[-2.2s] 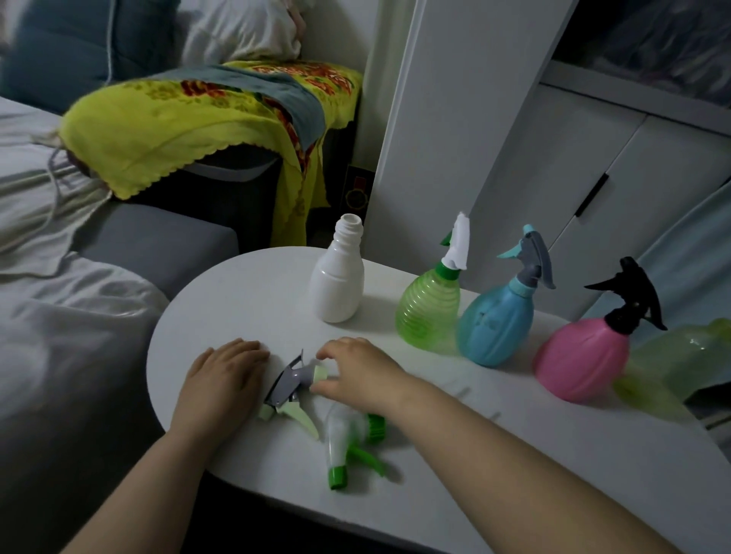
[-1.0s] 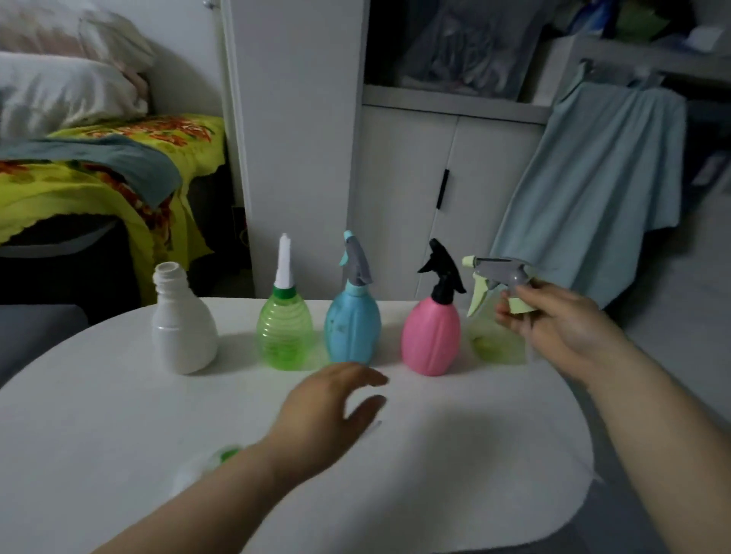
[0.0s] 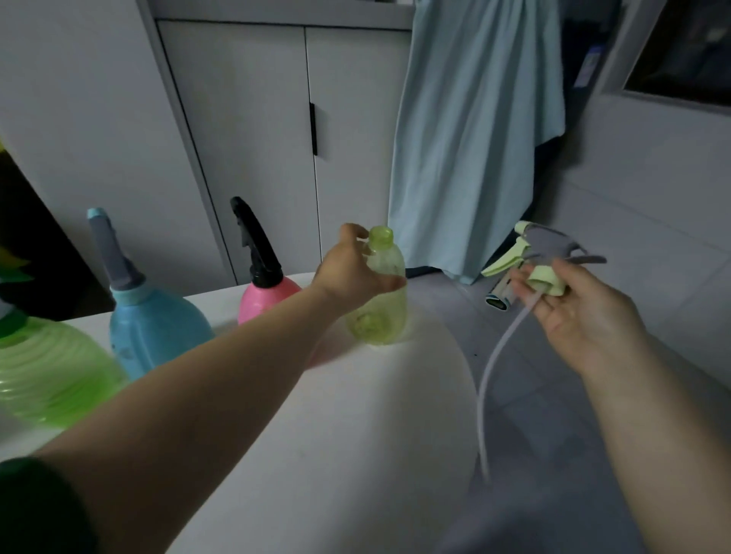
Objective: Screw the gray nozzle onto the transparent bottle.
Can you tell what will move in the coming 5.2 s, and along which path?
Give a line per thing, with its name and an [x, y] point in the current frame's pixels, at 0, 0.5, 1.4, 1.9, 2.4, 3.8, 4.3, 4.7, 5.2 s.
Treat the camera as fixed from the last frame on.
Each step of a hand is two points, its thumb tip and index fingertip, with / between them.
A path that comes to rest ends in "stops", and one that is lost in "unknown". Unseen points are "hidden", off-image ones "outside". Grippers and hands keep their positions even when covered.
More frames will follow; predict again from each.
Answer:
gray spray nozzle with pale green trigger: [548, 247] [553, 156] [275, 303] [273, 304] [250, 306] [271, 294] [272, 295] [290, 295] [278, 300]
transparent yellowish bottle: [378, 292] [304, 434] [283, 455] [295, 438] [297, 434] [311, 413] [306, 410] stops
left hand: [404, 278]/[367, 235] [329, 441]/[308, 354] [291, 462]/[260, 387] [297, 443]/[278, 361] [301, 440]/[281, 357] [316, 432]/[292, 338] [306, 427]/[288, 334] [312, 429]/[287, 341] [295, 430]/[280, 344]
right hand: [543, 257]/[537, 260] [554, 172]/[543, 172] [270, 360]/[270, 327] [263, 367]/[253, 331] [246, 381]/[259, 357] [257, 359]/[283, 355] [259, 353]/[253, 362] [251, 351]/[280, 342] [259, 359]/[262, 348]

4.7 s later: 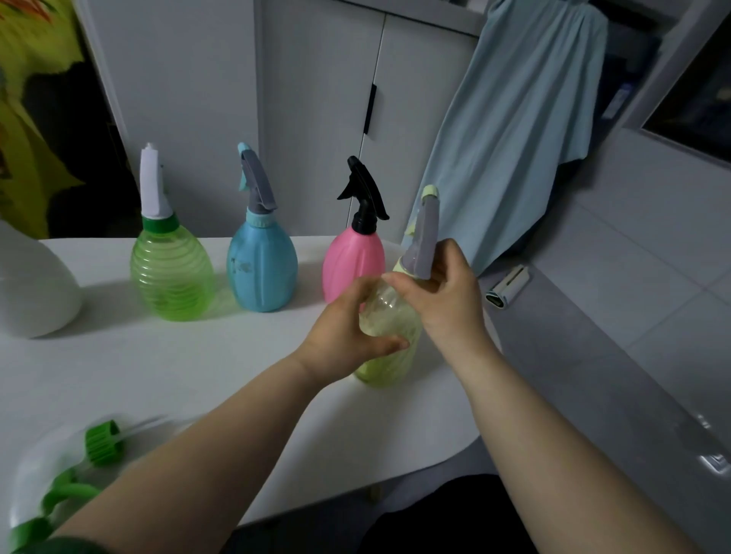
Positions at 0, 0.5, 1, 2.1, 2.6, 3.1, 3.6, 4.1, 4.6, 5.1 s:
gray spray nozzle with pale green trigger: [424, 234] [419, 235] [414, 234] [424, 236] [424, 234] [429, 240] [429, 239] [430, 238] [476, 204] [452, 182]
transparent yellowish bottle: [388, 334] [386, 335] [381, 332] [387, 331] [389, 330] [398, 336] [399, 334] [399, 334] [431, 293] [420, 264]
left hand: [405, 341]/[387, 276] [394, 339]/[382, 277] [394, 333]/[381, 272] [407, 338]/[386, 269] [406, 332]/[391, 270] [405, 336]/[407, 271] [410, 338]/[397, 275] [412, 339]/[396, 271] [373, 349]/[358, 295] [347, 373]/[328, 327]
right hand: [379, 272]/[414, 266] [390, 277]/[403, 266] [387, 277]/[402, 263] [377, 272]/[406, 254] [390, 273]/[403, 254] [407, 281]/[402, 261] [407, 283]/[405, 258] [405, 279]/[414, 258] [448, 236]/[454, 221] [432, 208]/[439, 201]

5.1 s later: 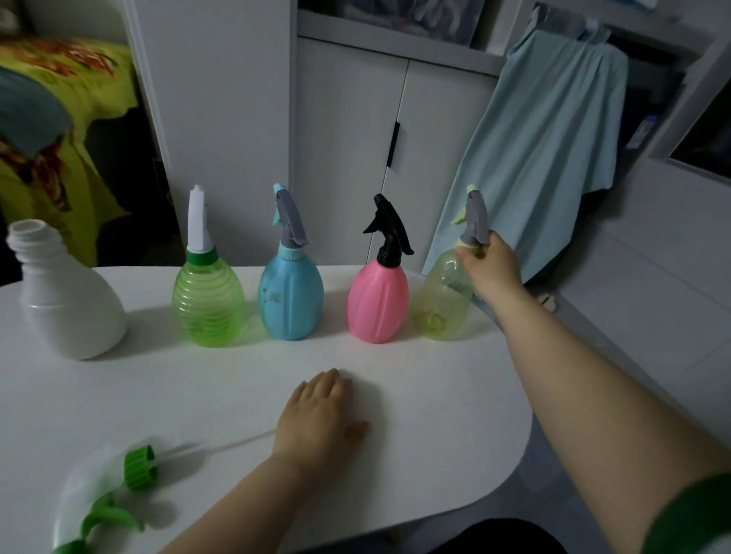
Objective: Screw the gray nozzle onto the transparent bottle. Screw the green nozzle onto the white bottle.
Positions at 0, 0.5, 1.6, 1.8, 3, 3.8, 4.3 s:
transparent yellowish bottle: [443, 297] [443, 297] [373, 299] stops
green and clear spray nozzle: [89, 489] [89, 489] [77, 497] [84, 487] [228, 251] [274, 88] [217, 19]
white plastic bottle: [69, 303] [69, 303] [69, 303] [69, 303] [95, 297] [193, 399] [207, 402]
left hand: [370, 406]/[351, 358] [362, 410]/[351, 366] [13, 456]/[35, 435] [7, 458]/[26, 436] [112, 265]/[49, 215] [192, 377]/[148, 362] [210, 383]/[164, 368]
right hand: [455, 243]/[462, 235] [449, 254]/[476, 228] [107, 498]/[101, 432] [113, 501]/[78, 437] [222, 277]/[242, 250] [293, 130]/[307, 101] [238, 62]/[277, 34]

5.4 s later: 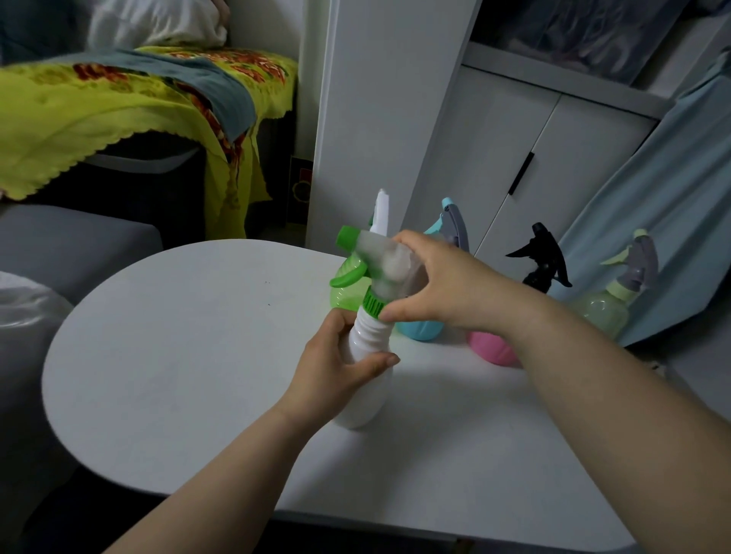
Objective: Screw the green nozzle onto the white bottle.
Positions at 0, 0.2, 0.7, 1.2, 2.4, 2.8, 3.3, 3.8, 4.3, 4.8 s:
green and clear spray nozzle: [383, 263] [379, 264] [376, 264] [386, 266] [393, 267] [398, 270] [401, 273] [401, 275] [406, 274] [408, 272]
left hand: [394, 356]/[370, 332] [398, 352]/[368, 330] [396, 358]/[374, 332] [387, 371]/[379, 327] [389, 373]/[380, 328] [387, 372]/[381, 328] [385, 373]/[379, 329] [391, 381]/[383, 330] [379, 392]/[377, 323] [385, 388]/[378, 320]
right hand: [373, 313]/[375, 265] [359, 314]/[379, 265] [372, 310]/[352, 245] [371, 314]/[360, 245] [372, 315]/[384, 233] [370, 329]/[380, 259] [369, 326]/[370, 291] [370, 318]/[374, 294] [377, 321]/[378, 300] [380, 319]/[378, 294]

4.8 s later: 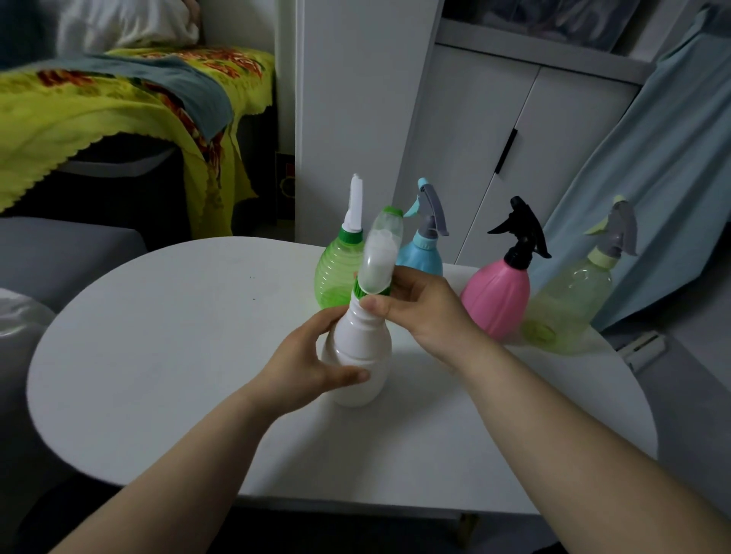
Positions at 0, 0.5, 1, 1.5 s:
green and clear spray nozzle: [379, 252] [379, 253] [385, 254] [242, 188]
white plastic bottle: [358, 355] [359, 356] [361, 354] [257, 289]
left hand: [368, 371]/[358, 304] [369, 379]/[358, 308] [371, 376]/[358, 312] [274, 300]/[236, 258]
right hand: [355, 302]/[351, 277] [355, 301]/[354, 275] [357, 297]/[360, 274] [404, 381]/[404, 357]

